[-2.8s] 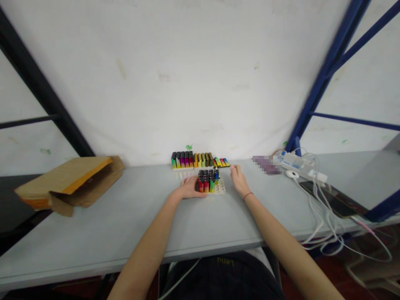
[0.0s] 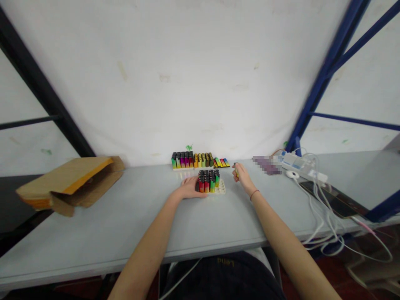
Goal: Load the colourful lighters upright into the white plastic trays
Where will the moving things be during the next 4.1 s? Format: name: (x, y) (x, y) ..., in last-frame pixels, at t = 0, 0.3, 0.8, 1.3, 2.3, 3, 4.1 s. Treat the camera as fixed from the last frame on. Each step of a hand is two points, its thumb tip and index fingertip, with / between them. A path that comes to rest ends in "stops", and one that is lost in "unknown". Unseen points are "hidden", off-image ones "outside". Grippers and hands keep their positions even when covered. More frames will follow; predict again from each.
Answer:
grey and yellow lighter: (236, 172) (241, 170) (240, 170) (235, 173) (218, 183) stops
blue lighter: (226, 162) (226, 162) (226, 162) (226, 162) (226, 162) (228, 162) (237, 172)
red and yellow lighter: (223, 162) (223, 162) (223, 162) (223, 162) (223, 162) (225, 162) (232, 172)
green and yellow lighter: (219, 162) (219, 162) (219, 162) (219, 162) (219, 162) (220, 161) (222, 173)
right hand: (235, 162)/(233, 170) (241, 162)/(241, 172) (240, 164)/(240, 174) (233, 164)/(233, 174) (218, 181)/(221, 176) (220, 169)/(218, 164) (234, 171)/(232, 172)

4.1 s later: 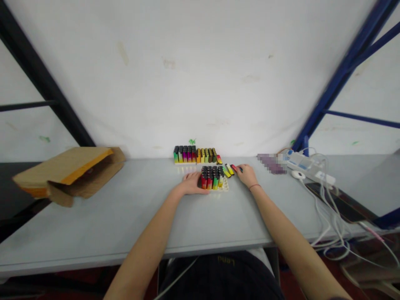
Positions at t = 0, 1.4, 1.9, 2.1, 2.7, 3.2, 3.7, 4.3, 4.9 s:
blue lighter: (240, 169) (241, 170) (242, 169) (243, 169) (244, 168) (229, 181) (226, 183) (223, 184) (223, 184)
right hand: (237, 168)/(235, 169) (238, 160)/(237, 171) unknown

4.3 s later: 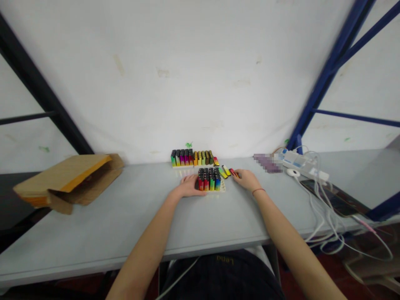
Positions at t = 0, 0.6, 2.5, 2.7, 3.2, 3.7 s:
red and yellow lighter: (234, 173) (237, 167) (231, 173) (225, 171) (216, 175) (213, 174)
left hand: (206, 194)/(201, 179) (206, 194)/(200, 178) (198, 198)/(194, 177) (196, 197)/(192, 176) (196, 197)/(194, 176) (195, 196)/(190, 177)
right hand: (234, 175)/(234, 176) (232, 168)/(232, 169) (228, 166)/(230, 173) (222, 170)/(223, 172) (215, 176)/(213, 176) (226, 170)/(223, 169)

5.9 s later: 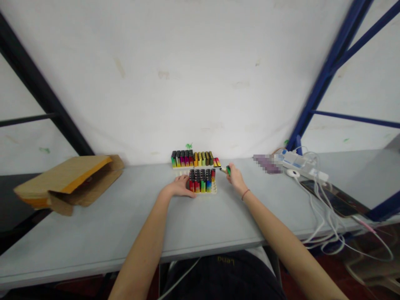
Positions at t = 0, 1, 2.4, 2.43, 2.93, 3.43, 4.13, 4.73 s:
silver and yellow lighter: (224, 170) hidden (226, 168) (226, 167) (231, 169) (235, 170) (227, 172) (217, 178)

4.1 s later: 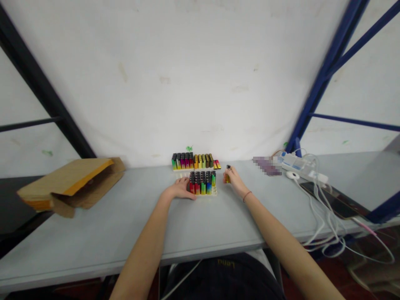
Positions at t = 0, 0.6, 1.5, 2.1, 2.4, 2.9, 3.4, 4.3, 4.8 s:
silver and yellow lighter: (227, 174) (217, 180) (211, 179) stops
red and yellow lighter: (218, 163) (218, 163) (218, 163) (221, 167) (230, 173) (233, 171) (229, 172) (230, 174) (228, 176)
red and yellow lighter: (216, 164) (216, 164) (216, 164) (217, 167) (224, 174) stops
right hand: (225, 167)/(226, 173) (216, 182)/(217, 176) (218, 175)/(218, 173) (220, 177)/(217, 174) (230, 175)/(228, 178) (232, 172)/(232, 174) (225, 166)/(225, 171) (230, 168)/(229, 177) (227, 170)/(228, 180)

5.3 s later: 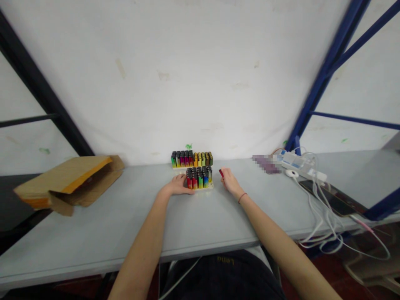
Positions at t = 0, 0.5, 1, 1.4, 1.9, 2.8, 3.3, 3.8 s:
red and yellow lighter: (220, 176) (212, 177) stops
red and yellow lighter: (222, 173) (222, 173) (222, 173) (224, 173) (227, 170) (229, 173) stops

